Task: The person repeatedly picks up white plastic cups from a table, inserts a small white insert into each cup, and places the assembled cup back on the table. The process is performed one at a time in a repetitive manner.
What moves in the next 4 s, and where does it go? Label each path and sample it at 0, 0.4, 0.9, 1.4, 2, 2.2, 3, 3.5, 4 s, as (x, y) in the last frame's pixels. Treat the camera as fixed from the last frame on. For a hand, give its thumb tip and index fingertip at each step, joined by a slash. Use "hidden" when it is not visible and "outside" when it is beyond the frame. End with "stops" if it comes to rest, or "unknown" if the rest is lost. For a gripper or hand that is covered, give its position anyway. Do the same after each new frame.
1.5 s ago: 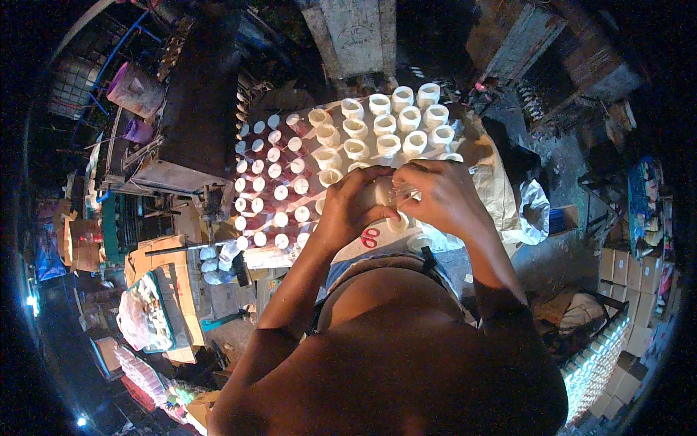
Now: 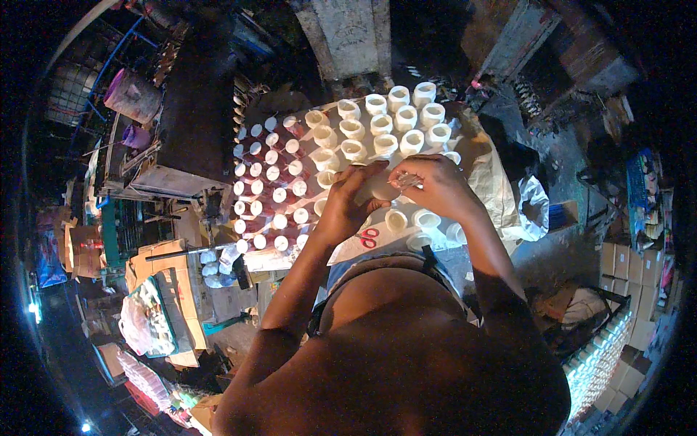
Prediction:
white cup-shaped mold: (379, 187) (375, 188) (353, 170) (353, 167) (348, 179) (352, 175) (355, 168) (387, 154) (383, 163)
bunch of small white wicks: (406, 181) (390, 186) (442, 156) (357, 181) hidden hidden (398, 188) hidden hidden
left hand: (387, 206)/(382, 165) (392, 199)/(380, 157) (340, 156)/(350, 149) (338, 160)/(358, 151) (322, 171)/(343, 160) (325, 167)/(332, 161) (326, 158)/(337, 152) (343, 163)/(346, 156) (311, 185)/(312, 179)
right hand: (401, 188)/(397, 178) (390, 186)/(390, 175) (420, 159)/(424, 160) (362, 184)/(362, 173) (358, 184)/(361, 178) (363, 190)/(363, 174) (394, 187)/(396, 176) (396, 161)/(402, 154) (389, 162)/(386, 152)

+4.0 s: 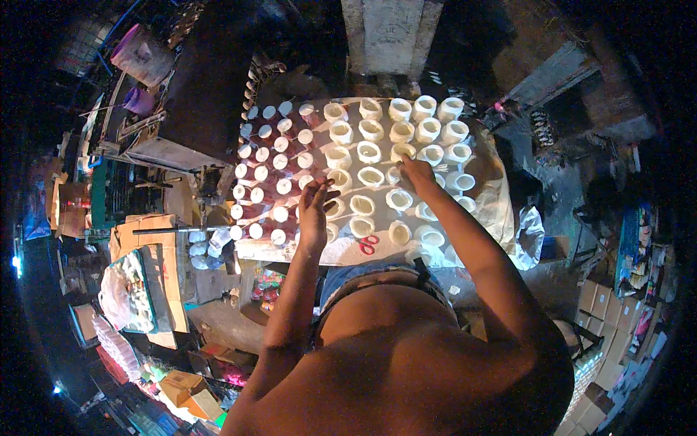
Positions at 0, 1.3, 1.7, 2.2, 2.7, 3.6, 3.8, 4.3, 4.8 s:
white cup-shaped mold: (403, 153) (391, 226) (396, 227) (392, 236) (399, 221) (393, 233) (393, 234) (388, 213) (390, 235)
bunch of small white wicks: hidden (435, 183) (438, 197) (434, 204) (453, 204) (417, 253) (408, 248) (435, 221) (449, 216)
left hand: (322, 185)/(323, 179) (409, 197)/(410, 194) (408, 201)/(410, 199) (409, 202)/(411, 198) (415, 229)/(411, 177) (409, 233)/(384, 156) (403, 230)/(383, 155) (406, 227)/(367, 146) (411, 215)/(408, 210)
right hand: (402, 171)/(400, 160) (424, 194)/(431, 174) (421, 201)/(427, 194) (424, 206)/(434, 192) (430, 202)/(434, 198) (416, 243)/(418, 236) (413, 243)/(415, 233) (407, 228)/(420, 194) (421, 208)/(425, 203)

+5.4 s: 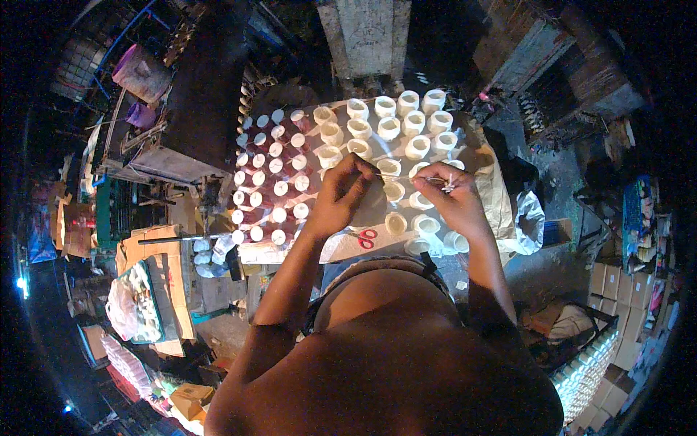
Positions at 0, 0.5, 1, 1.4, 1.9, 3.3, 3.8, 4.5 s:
white cup-shaped mold: (368, 203) (364, 212) (369, 182) (377, 181) (377, 174) (374, 182) (380, 184) (377, 190)
bunch of small white wicks: (449, 184) (473, 162) (419, 167) (418, 171) (437, 165) (406, 198) (416, 200) (406, 207)
left hand: (367, 177)/(366, 177) (367, 200)/(370, 193) (383, 185)/(363, 142) (399, 212)/(364, 134) (382, 181)/(372, 149) (383, 198)/(375, 167) (393, 212)/(381, 164) (394, 212)/(388, 166)
right hand: (416, 183)/(418, 182) (436, 153)/(441, 152) (388, 175)/(395, 177) (389, 181)/(395, 182) (413, 159)/(411, 162) (399, 187)/(401, 179) (400, 186)/(397, 177) (398, 191)/(399, 184)

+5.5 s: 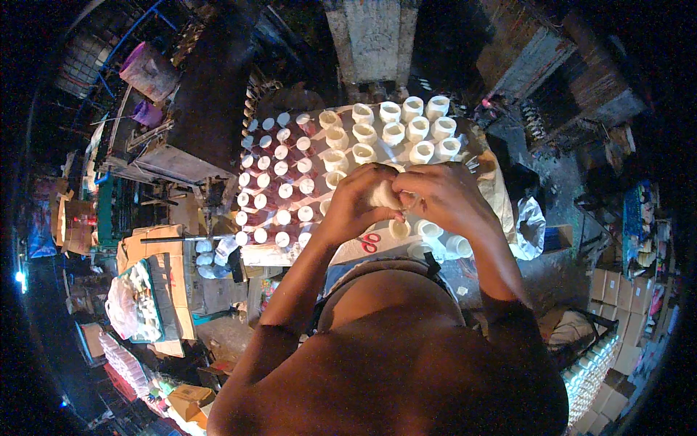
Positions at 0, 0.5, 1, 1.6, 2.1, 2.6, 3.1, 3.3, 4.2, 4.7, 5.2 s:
white cup-shaped mold: (384, 195) (365, 167) (367, 167) (362, 159) (373, 160) (383, 183) (391, 145) (389, 152) stops
white cup-shaped mold: (393, 133) (393, 133) (393, 133) (393, 133) (393, 133) (393, 133) (393, 133) (393, 133) (382, 162) (386, 223) (395, 222)
bunch of small white wicks: (413, 203) (459, 166) (377, 181) (397, 189) (409, 189) (418, 193) hidden hidden hidden (433, 186) (431, 189)
left hand: (399, 215)/(394, 177) (369, 165)/(373, 153) (345, 166)/(370, 154) (343, 156)/(332, 149) (360, 158)/(344, 144) (367, 176)/(372, 176) (344, 175)/(349, 169) (334, 184)/(338, 179) (349, 137)/(380, 145) (403, 198)/(406, 198) (409, 188)/(408, 196)
right hand: (410, 197)/(405, 188) (429, 176)/(441, 161) (380, 181)/(383, 177) (393, 188)/(391, 181) (410, 190)/(409, 180) (395, 196)/(409, 192) (397, 149)/(399, 142) (394, 159)/(395, 150) (400, 188)/(394, 173) (424, 212)/(431, 170) (420, 200)/(419, 175)

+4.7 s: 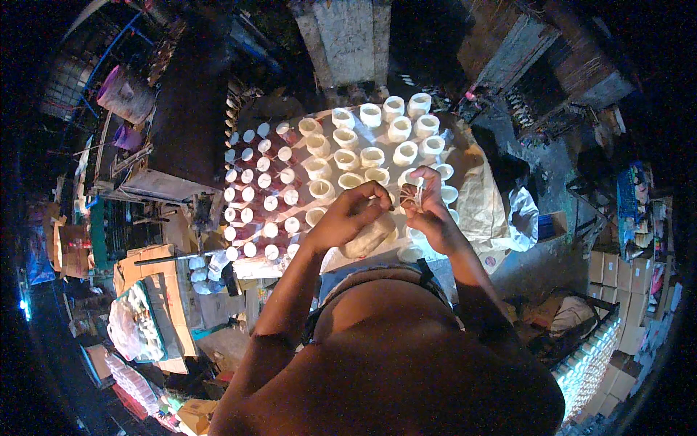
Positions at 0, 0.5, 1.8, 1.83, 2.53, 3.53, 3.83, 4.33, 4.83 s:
white cup-shaped mold: (369, 234) (378, 233) (352, 218) (344, 220) (355, 216) (353, 219) (355, 205) (360, 212) (356, 206)
bunch of small white wicks: (415, 193) (413, 197) (416, 151) (415, 151) (404, 186) (389, 188) (410, 170) (410, 186) (406, 201)
left hand: (384, 209)/(388, 208) (389, 198)/(390, 205) (348, 190)/(350, 186) (343, 187)/(346, 182) (372, 184)/(377, 181) (362, 192)/(362, 188) (343, 172)/(348, 163) (364, 227)/(362, 176) (358, 213)/(361, 189)
right hand: (408, 220)/(412, 177) (402, 209)/(400, 184) (398, 148)/(383, 165) (397, 149)/(381, 167) (381, 184)/(370, 191) (370, 191)/(367, 195) (382, 180)/(383, 178) (392, 193)/(393, 184) (380, 204)/(387, 194)

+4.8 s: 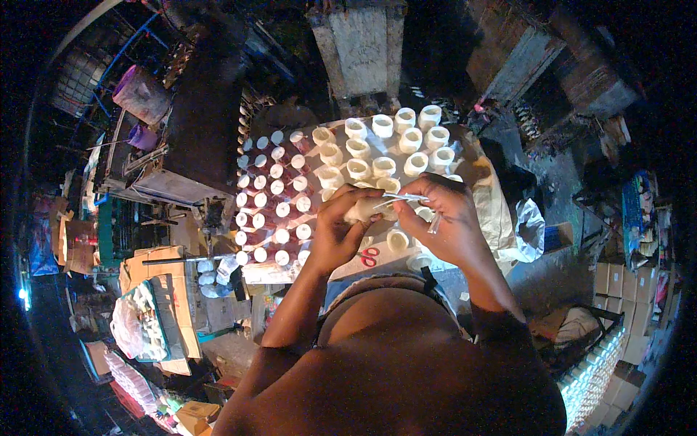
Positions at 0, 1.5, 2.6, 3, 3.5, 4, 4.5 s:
white cup-shaped mold: (370, 213) (377, 210) (359, 202) (347, 188) (343, 186) (388, 140) (386, 149)
bunch of small white wicks: (420, 207) (414, 191) (398, 210) (393, 216) (396, 205) hidden hidden
left hand: (373, 219)/(376, 196) (387, 230)/(367, 197) (330, 192)/(353, 181) (320, 186)/(311, 179) (312, 180)/(320, 172) (327, 194)/(329, 185) (306, 223)/(308, 217)
right hand: (395, 210)/(403, 200) (401, 195)/(398, 187) (367, 209)/(377, 203) (388, 220)/(380, 205) (387, 209)/(390, 200) (392, 143)/(402, 134) (387, 150)/(389, 140)

